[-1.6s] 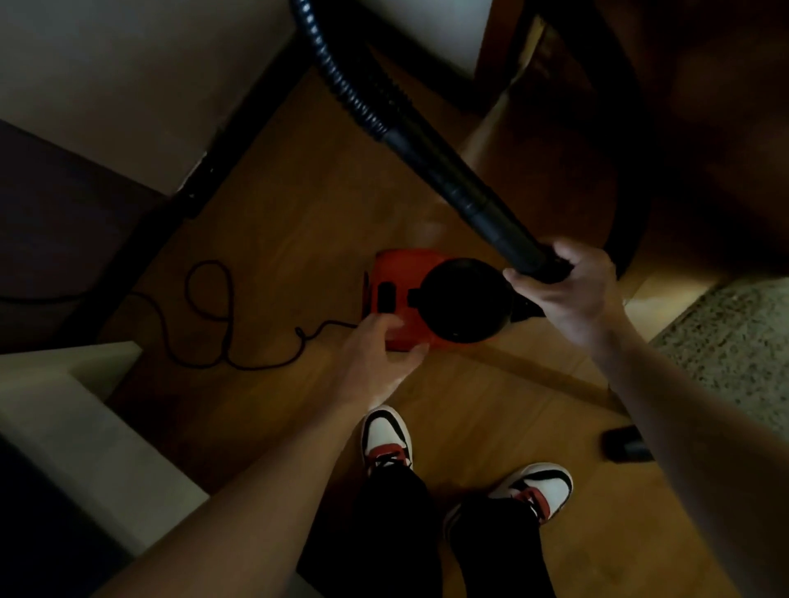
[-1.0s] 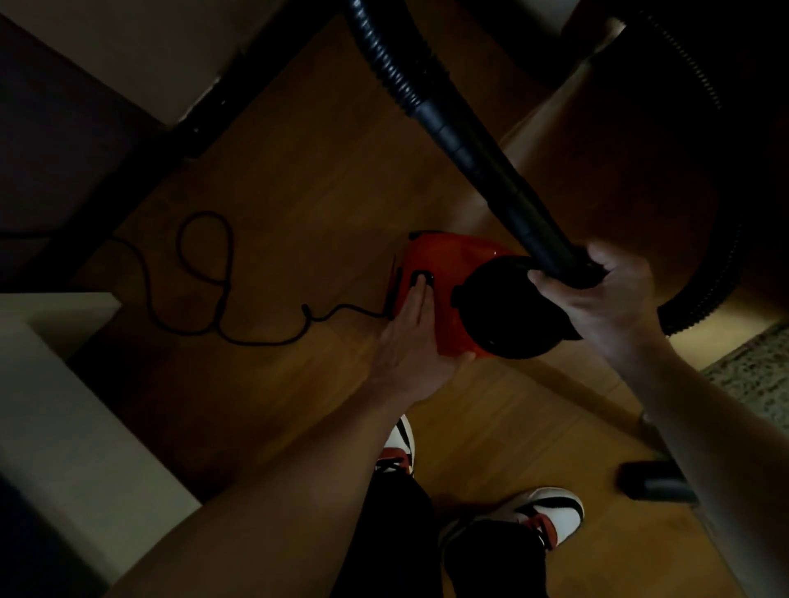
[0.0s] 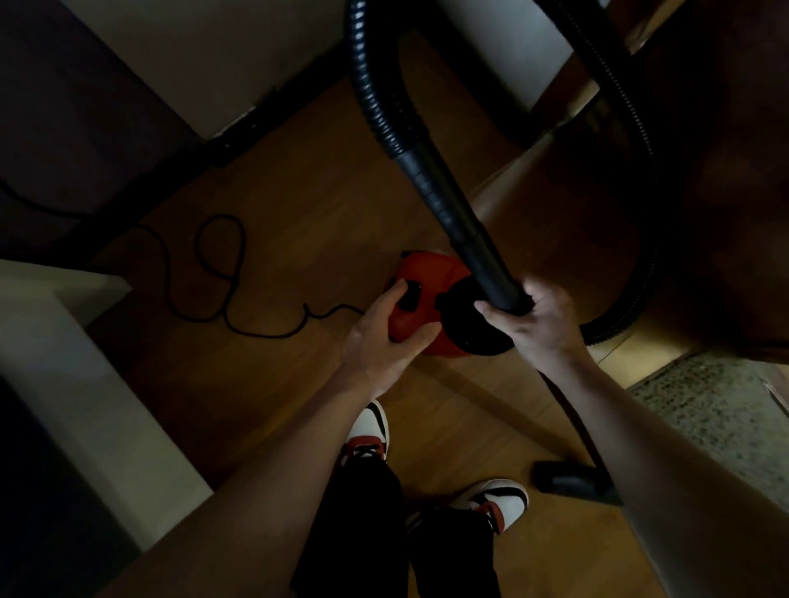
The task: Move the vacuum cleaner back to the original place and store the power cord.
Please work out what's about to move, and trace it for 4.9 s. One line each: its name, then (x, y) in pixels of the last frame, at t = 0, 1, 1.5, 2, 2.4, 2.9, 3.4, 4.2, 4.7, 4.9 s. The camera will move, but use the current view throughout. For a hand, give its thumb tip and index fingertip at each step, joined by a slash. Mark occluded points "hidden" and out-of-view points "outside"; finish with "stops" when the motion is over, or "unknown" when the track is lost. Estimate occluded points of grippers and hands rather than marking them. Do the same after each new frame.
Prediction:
red and black canister vacuum cleaner: (449, 306) (449, 306) (449, 306) (449, 306) (449, 306) (449, 306) (449, 306) (449, 306) (449, 306) (411, 290)
black vacuum wand with hose and floor nozzle: (499, 286) (198, 99) outside outside outside outside outside (581, 40) (584, 77) (584, 87)
black power cord with plug: (229, 290) (229, 290) (229, 290) (229, 290) outside outside outside (229, 244) (263, 251) (266, 255)
left hand: (443, 321)/(408, 281) outside unknown
right hand: (476, 310)/(495, 303) (165, 145)/(170, 137) outside outside outside outside outside (508, 78)/(521, 72) (521, 104)/(547, 73) (523, 99)/(546, 61)

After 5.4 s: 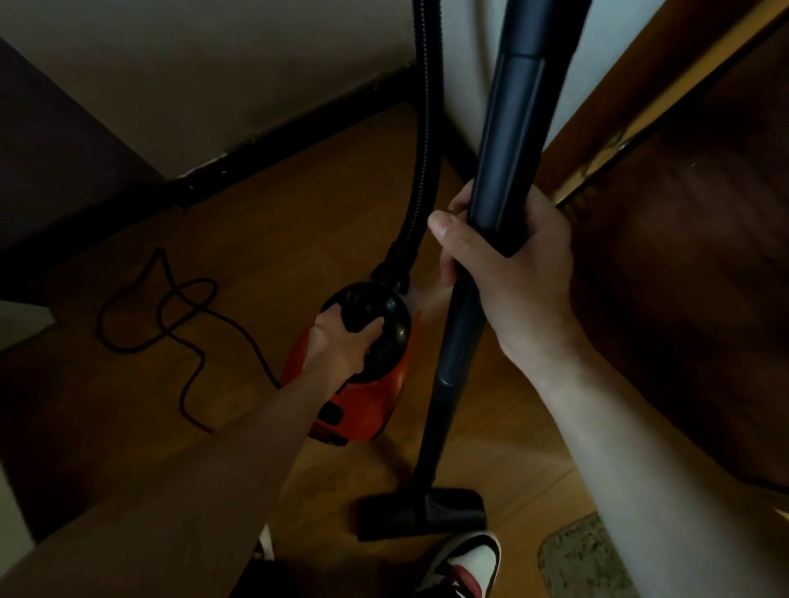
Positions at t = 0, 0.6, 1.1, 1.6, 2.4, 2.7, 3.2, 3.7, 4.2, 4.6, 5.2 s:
red and black canister vacuum cleaner: (357, 367) (285, 418) hidden hidden hidden hidden hidden hidden hidden hidden hidden
black power cord with plug: (170, 323) (123, 333) hidden hidden hidden hidden hidden hidden hidden hidden hidden
left hand: (381, 318)/(361, 316) (234, 317)/(193, 341) unknown

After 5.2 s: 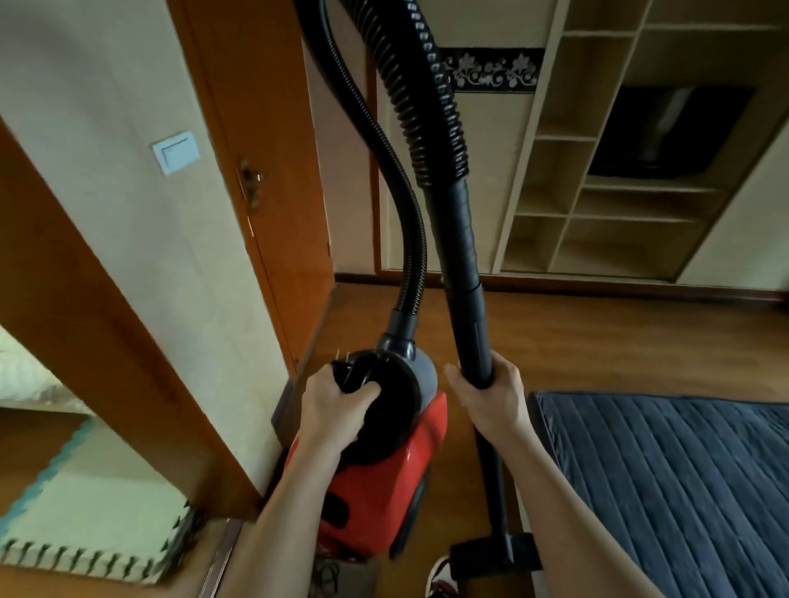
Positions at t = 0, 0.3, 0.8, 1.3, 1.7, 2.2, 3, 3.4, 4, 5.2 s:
red and black canister vacuum cleaner: (376, 456) (434, 341) (470, 272) (471, 216) (476, 190) (513, 176) (590, 162) (611, 152) (665, 159) outside
black vacuum wand with hose and floor nozzle: (476, 360) (504, 278) (524, 229) (515, 186) (521, 160) (558, 157) (641, 151) (669, 140) (722, 158) outside
black power cord with plug: (327, 577) (409, 414) (450, 312) (447, 244) (450, 209) (488, 189) (563, 170) (579, 156) (633, 160) outside
left hand: (373, 386)/(368, 383) (422, 298)/(417, 297) (461, 237)/(457, 236) (469, 193)/(467, 193) (478, 170)/(475, 170) (519, 160)/(516, 157) (601, 151)/(595, 151) (629, 145)/(629, 143) (684, 151)/(686, 146) outside
right hand: (447, 371)/(460, 376) (480, 288)/(498, 291) (505, 237)/(518, 235) (500, 191)/(508, 189) (508, 161)/(514, 167) (547, 156)/(552, 164) (631, 157)/(631, 151) (660, 136)/(660, 148) (713, 156)/(711, 164) outside

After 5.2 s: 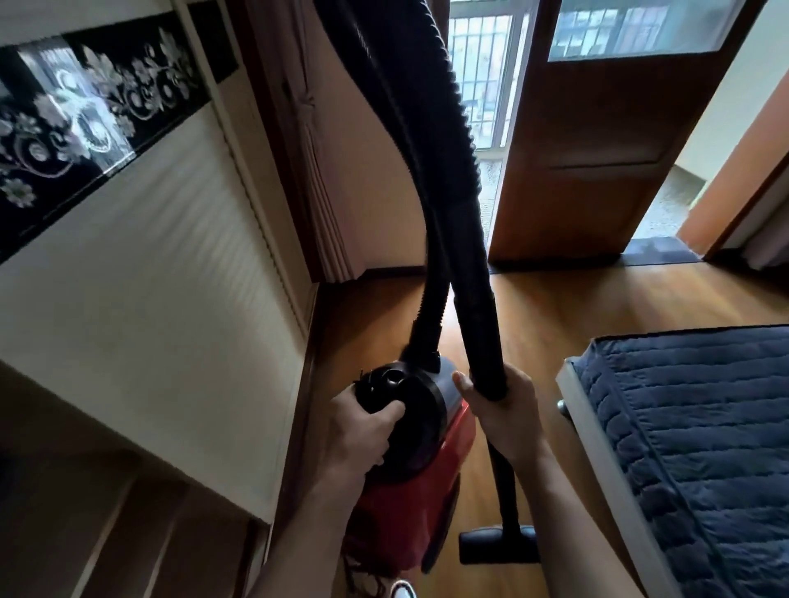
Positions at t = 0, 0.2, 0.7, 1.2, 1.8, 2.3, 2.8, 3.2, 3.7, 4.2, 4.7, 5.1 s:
red and black canister vacuum cleaner: (409, 466) (399, 399) (402, 302) (415, 228) (394, 210) (377, 201) (385, 241) (389, 280) (387, 299) (392, 303) stops
black vacuum wand with hose and floor nozzle: (487, 370) (463, 296) (458, 200) (458, 143) (418, 129) (397, 117) (398, 161) (388, 195) (386, 208) (388, 225) (389, 233) (391, 235)
black power cord with plug: (364, 582) (361, 475) (383, 328) (392, 178) (375, 173) (365, 168) (372, 210) (378, 253) (378, 276) (382, 282) (381, 282) (360, 304)
left hand: (402, 404)/(391, 400) (394, 337)/(384, 330) (400, 249)/(392, 252) (412, 184)/(406, 188) (387, 178)/(384, 177) (376, 166)/(370, 171) (382, 210)/(377, 210) (386, 256)/(384, 255) (385, 280)/(383, 278) (389, 284)/(388, 284) stops
right hand: (457, 376)/(485, 398) (442, 309)/(466, 328) (441, 221)/(453, 237) (439, 171)/(447, 162) (409, 155)/(412, 144) (390, 141)/(400, 135) (390, 175)/(398, 178) (381, 205)/(389, 208) (377, 209)/(381, 210) (379, 231)/(383, 232) (381, 236)/(385, 241) (383, 238)/(387, 241)

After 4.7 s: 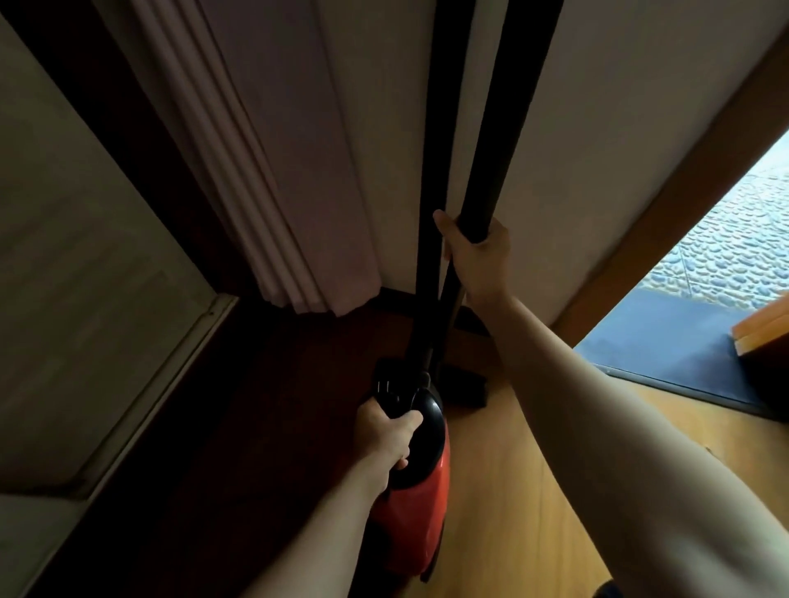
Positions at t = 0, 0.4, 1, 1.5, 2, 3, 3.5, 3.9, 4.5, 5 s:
black vacuum wand with hose and floor nozzle: (476, 219) (482, 232) (475, 258) (465, 266) (389, 394) stops
black power cord with plug: (386, 397) (251, 500) (257, 485) (255, 484) outside outside outside outside outside outside
left hand: (413, 423)/(409, 418) (421, 413)/(414, 415) (427, 405)/(406, 401) (427, 400)/(399, 393) (336, 400)/(349, 418) outside/(334, 577) (332, 581)/(369, 521) (320, 550)/(361, 505) (315, 544)/(359, 506) (346, 544)/(365, 475)
right hand: (437, 216)/(449, 243) (444, 227)/(456, 242) (442, 256)/(449, 280) (433, 274)/(448, 282) (449, 359)/(493, 319) outside (351, 592)/outside (310, 566)/(293, 578) (401, 587)/outside (416, 581)/(403, 594)

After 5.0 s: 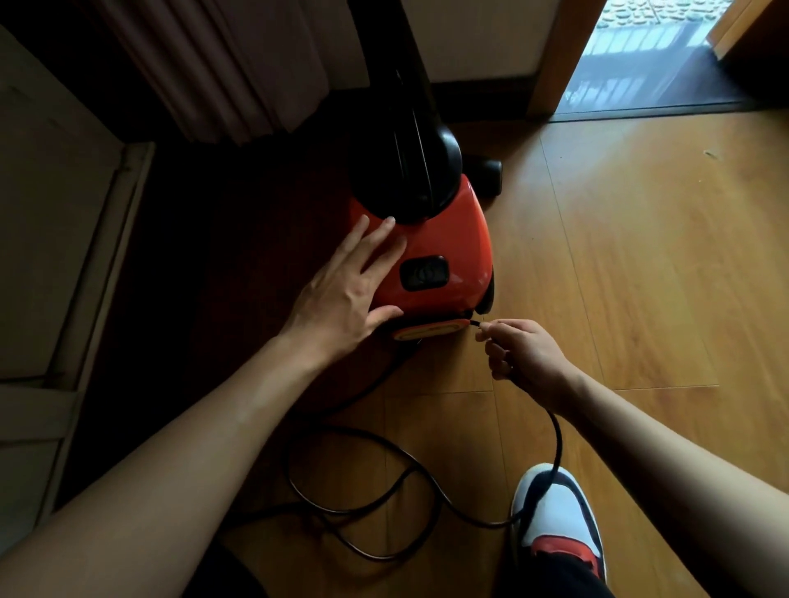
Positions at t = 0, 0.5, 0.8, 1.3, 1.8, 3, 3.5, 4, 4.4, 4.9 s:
black power cord with plug: (407, 478) (394, 480) (365, 471) (364, 468) (393, 461) (383, 488) (430, 454) (448, 428) (446, 488) (439, 530)
left hand: (400, 312)/(396, 234) (396, 308)/(397, 232) (395, 307)/(398, 234) (390, 311)/(395, 239) (391, 310)/(396, 238) (391, 311)/(396, 239) (392, 311)/(393, 242) (393, 309)/(394, 240) (390, 300)/(395, 241) (387, 302)/(392, 241)
right hand: (480, 328)/(472, 342) (444, 319)/(438, 344) (388, 333)/(367, 345) (408, 350)/(410, 371) (470, 326)/(470, 337) (378, 339)/(357, 365) (463, 341)/(463, 356) (472, 291)/(480, 318) (376, 334)/(372, 363) (387, 344)/(396, 372)

